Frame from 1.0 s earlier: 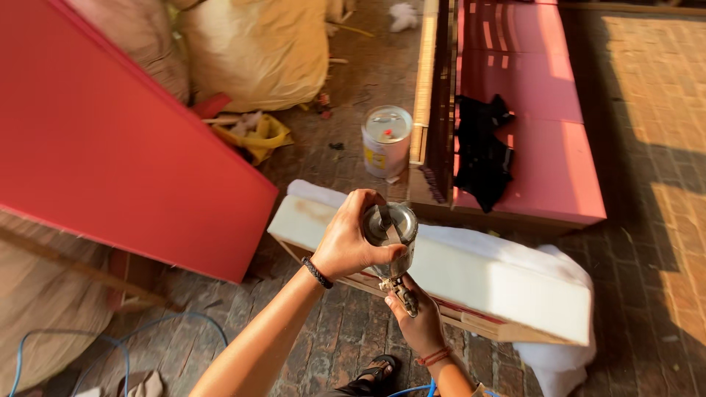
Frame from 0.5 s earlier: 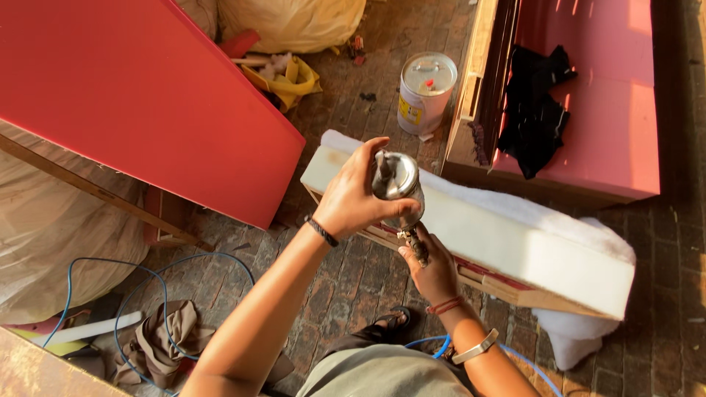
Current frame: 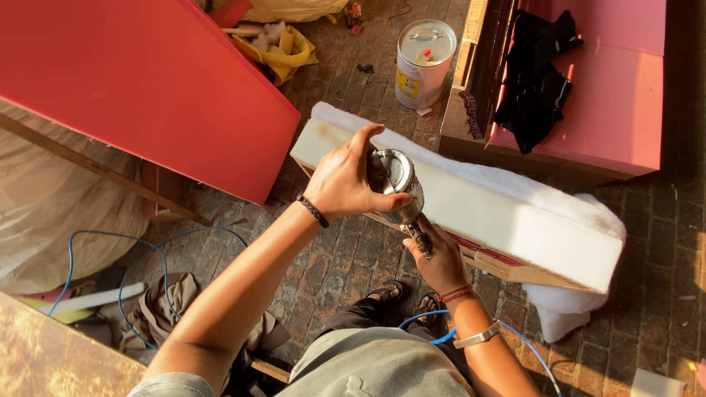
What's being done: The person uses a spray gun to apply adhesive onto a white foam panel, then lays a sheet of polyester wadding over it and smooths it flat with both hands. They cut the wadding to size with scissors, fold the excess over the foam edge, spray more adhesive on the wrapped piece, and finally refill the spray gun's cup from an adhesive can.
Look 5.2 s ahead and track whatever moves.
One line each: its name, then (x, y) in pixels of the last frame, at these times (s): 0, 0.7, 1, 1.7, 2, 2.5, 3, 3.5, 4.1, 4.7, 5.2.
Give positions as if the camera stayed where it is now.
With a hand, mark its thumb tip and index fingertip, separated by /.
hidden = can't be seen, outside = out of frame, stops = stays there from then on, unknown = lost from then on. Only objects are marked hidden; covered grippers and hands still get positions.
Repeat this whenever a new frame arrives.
metal spray gun with cup: (406, 207) (395, 224) (417, 239) (405, 202) (518, 215) (674, 300) outside outside outside (455, 175) (410, 110)
round metal spray cup lid: (388, 172) (327, 192) (199, 257) outside hidden hidden hidden hidden hidden hidden hidden
white foam-covered wooden panel with wadding: (463, 210) (463, 210) (463, 210) (463, 210) (463, 210) (463, 210) (455, 208) (514, 214) (528, 240) stops
left hand: (403, 201)/(377, 125) (317, 184)/(322, 168) (158, 274)/(209, 236) outside (261, 317)/(271, 316) (449, 240)/(440, 251) (441, 226)/(444, 224) (537, 231)/(528, 241) (597, 280)/(595, 282) (346, 215)/(358, 216) (310, 136)/(320, 141)
right hand: (403, 240)/(413, 211) (409, 264)/(410, 237) (412, 269)/(418, 254) (388, 247)/(392, 228) (475, 255)/(487, 243) (601, 311)/(615, 306) (642, 385)/(649, 384) outside outside (418, 208)/(426, 199) (380, 136)/(398, 134)

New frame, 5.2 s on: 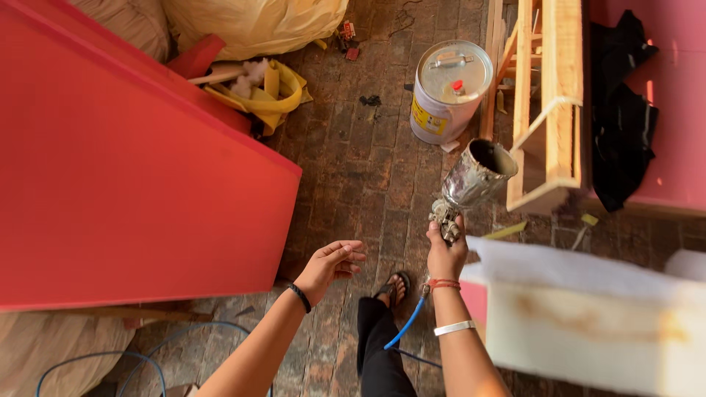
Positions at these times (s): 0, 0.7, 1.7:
metal spray gun with cup: (469, 185) (448, 168) (440, 190)
left hand: (347, 246)/(358, 245) (404, 124)/(407, 124) (463, 88)/(459, 87)
right hand: (435, 224)/(455, 213) (426, 185)/(444, 183) (418, 204)/(436, 205)

